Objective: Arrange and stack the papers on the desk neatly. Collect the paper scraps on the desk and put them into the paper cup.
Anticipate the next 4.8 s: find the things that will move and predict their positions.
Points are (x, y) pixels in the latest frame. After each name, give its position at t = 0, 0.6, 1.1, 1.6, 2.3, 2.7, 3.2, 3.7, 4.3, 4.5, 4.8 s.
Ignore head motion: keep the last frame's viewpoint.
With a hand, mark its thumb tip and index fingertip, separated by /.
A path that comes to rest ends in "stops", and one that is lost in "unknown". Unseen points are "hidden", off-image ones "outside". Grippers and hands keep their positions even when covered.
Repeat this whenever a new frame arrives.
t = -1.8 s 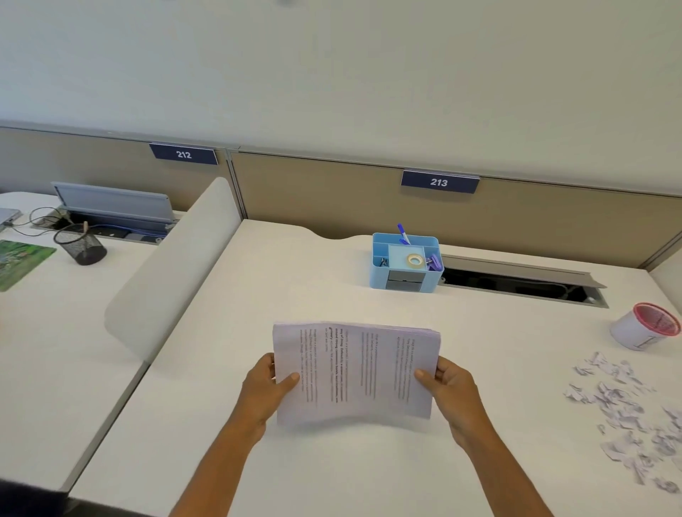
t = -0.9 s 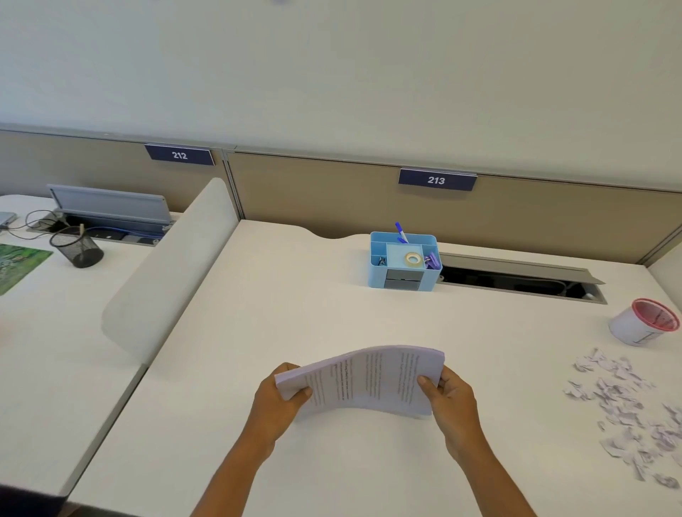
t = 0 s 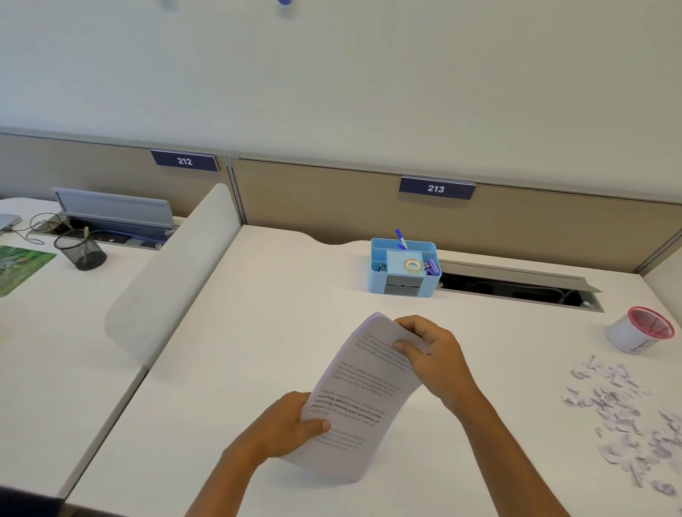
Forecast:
stack of printed white papers: (354, 397) (342, 392) (336, 379) (325, 329) (322, 280) (321, 272) stops
left hand: (328, 421)/(338, 407) (324, 433)/(324, 419) (321, 401)/(314, 386) (300, 349)/(293, 333) (295, 294)/(291, 283) (295, 287)/(288, 278) (302, 290)/(282, 272) (319, 328)/(299, 303) (358, 376)/(342, 342) (385, 398)/(368, 360) (458, 431)/(436, 388)
right hand: (398, 340)/(389, 331) (384, 411)/(389, 398) (375, 405)/(369, 390) (359, 345)/(356, 335) (348, 295)/(346, 289) (348, 289)/(339, 278) (340, 294)/(352, 283) (356, 328)/(372, 304) (420, 373)/(441, 353) (452, 399)/(474, 379) (527, 428)/(550, 400)

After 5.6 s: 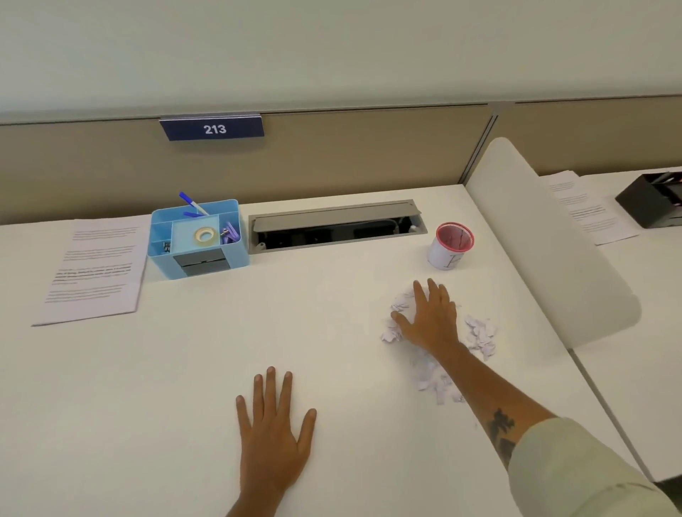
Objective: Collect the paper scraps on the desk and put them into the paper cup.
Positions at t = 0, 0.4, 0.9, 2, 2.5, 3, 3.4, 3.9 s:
bunch of white paper scraps: (409, 301) (410, 302) (410, 294) (454, 227) hidden hidden hidden hidden
right hand: (395, 312)/(418, 284) (392, 298)/(414, 280) (416, 308)/(408, 304) (454, 229)/(454, 225) (446, 227)/(443, 219) (382, 301)/(386, 287) (379, 342)/(384, 314) (401, 344)/(394, 341)

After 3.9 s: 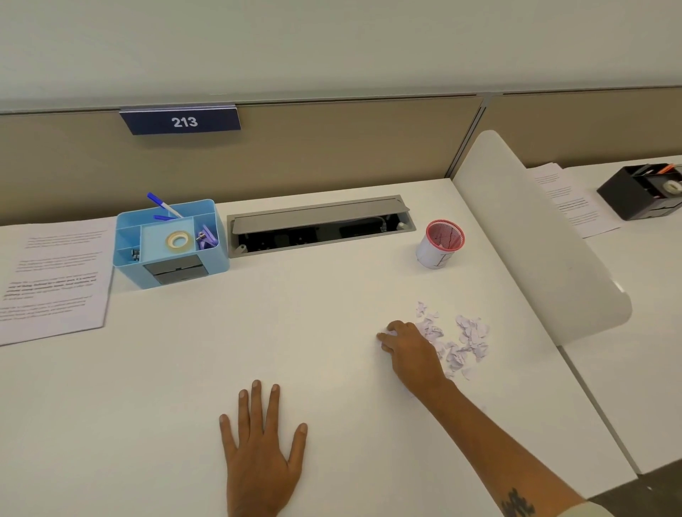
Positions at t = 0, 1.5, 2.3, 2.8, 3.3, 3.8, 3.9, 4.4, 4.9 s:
bunch of white paper scraps: (391, 335) (444, 230) hidden hidden hidden hidden hidden hidden hidden
bunch of white paper scraps: (429, 330) (429, 330) (429, 330) (425, 340) (430, 332) (454, 239) (454, 231) (443, 230) (442, 239)
right hand: (392, 349)/(386, 346) (445, 230)/(446, 224) (406, 323)/(418, 298) (426, 346)/(417, 340) (435, 336)/(426, 332) (454, 245)/(454, 239) (456, 229)/(453, 222) (442, 234)/(439, 223) (468, 240)/(456, 224)

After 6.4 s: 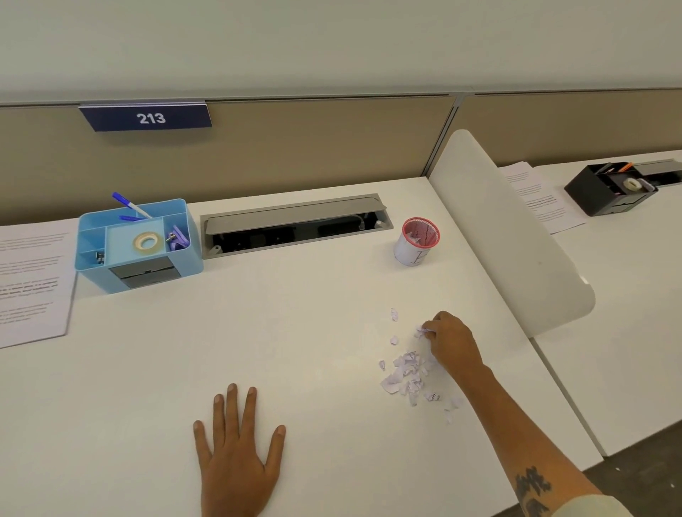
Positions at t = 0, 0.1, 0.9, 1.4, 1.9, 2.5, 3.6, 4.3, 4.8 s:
bunch of white paper scraps: (425, 333) (425, 332) (429, 230) (418, 230) (418, 236) hidden hidden hidden hidden
bunch of white paper scraps: hidden hidden (436, 359) (436, 359) (436, 359) (436, 359) (432, 342) (422, 318) (417, 322)
right hand: (434, 337)/(428, 335) (434, 336)/(428, 335) (428, 235)/(429, 231) (419, 226)/(423, 219) (429, 265)/(434, 256) (436, 374)/(461, 345) (417, 357)/(440, 330) (410, 327)/(421, 301) (429, 335)/(424, 337)

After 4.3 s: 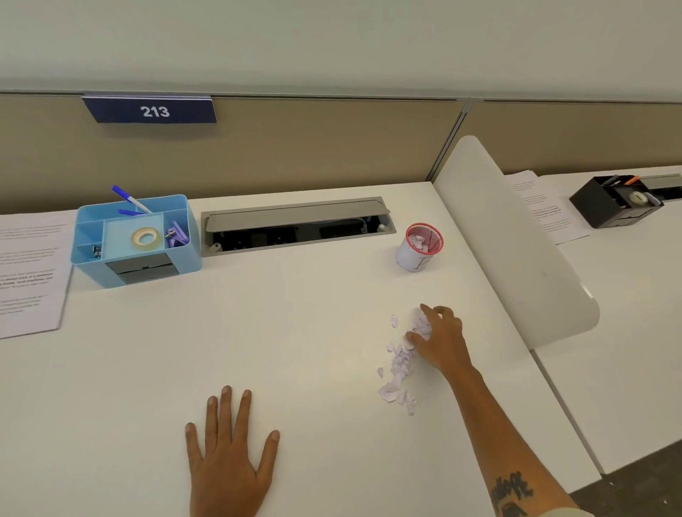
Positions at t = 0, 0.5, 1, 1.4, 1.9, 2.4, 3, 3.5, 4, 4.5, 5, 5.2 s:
bunch of white paper scraps: (422, 326) (417, 330) (425, 326) (429, 288) (428, 238) (416, 237) hidden hidden hidden hidden hidden hidden
bunch of white paper scraps: (399, 373) (399, 373) (399, 373) (399, 373) (399, 373) (399, 373) (399, 373) (404, 371) (409, 369) (412, 362) (411, 345) (408, 343)
right hand: (410, 334)/(422, 308) (429, 343)/(423, 345) (431, 328)/(429, 334) (431, 288)/(432, 285) (431, 233)/(436, 230) (416, 245)/(416, 249) (400, 314)/(390, 304) (378, 378)/(375, 369) (394, 390)/(430, 363) (387, 382)/(431, 355) (386, 353)/(430, 319) (390, 350)/(414, 322)

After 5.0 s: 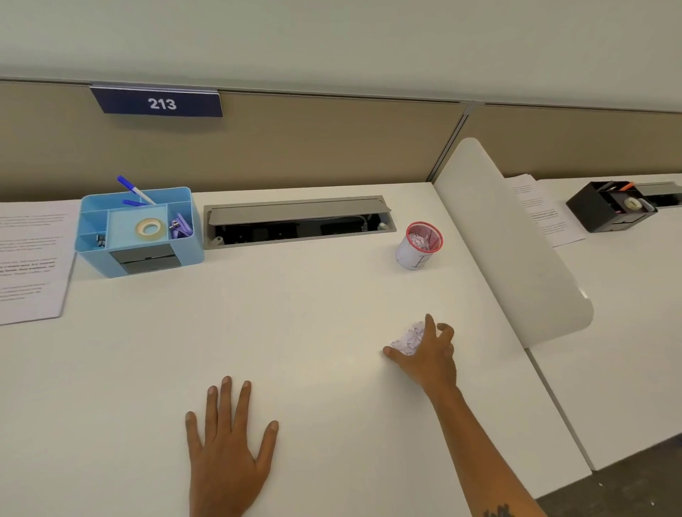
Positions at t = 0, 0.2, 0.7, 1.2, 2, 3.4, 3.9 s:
bunch of white paper scraps: (409, 340) (406, 338) (407, 339) (428, 324) (423, 236) stops
small white paper scrap: hidden hidden hidden hidden (427, 334) (423, 335) (429, 243)
right hand: (385, 348)/(428, 316) (389, 345)/(412, 318) (414, 349)/(408, 350) (424, 327)/(426, 324) (422, 232)/(426, 228) (432, 342)/(421, 341) (433, 253)/(428, 247)

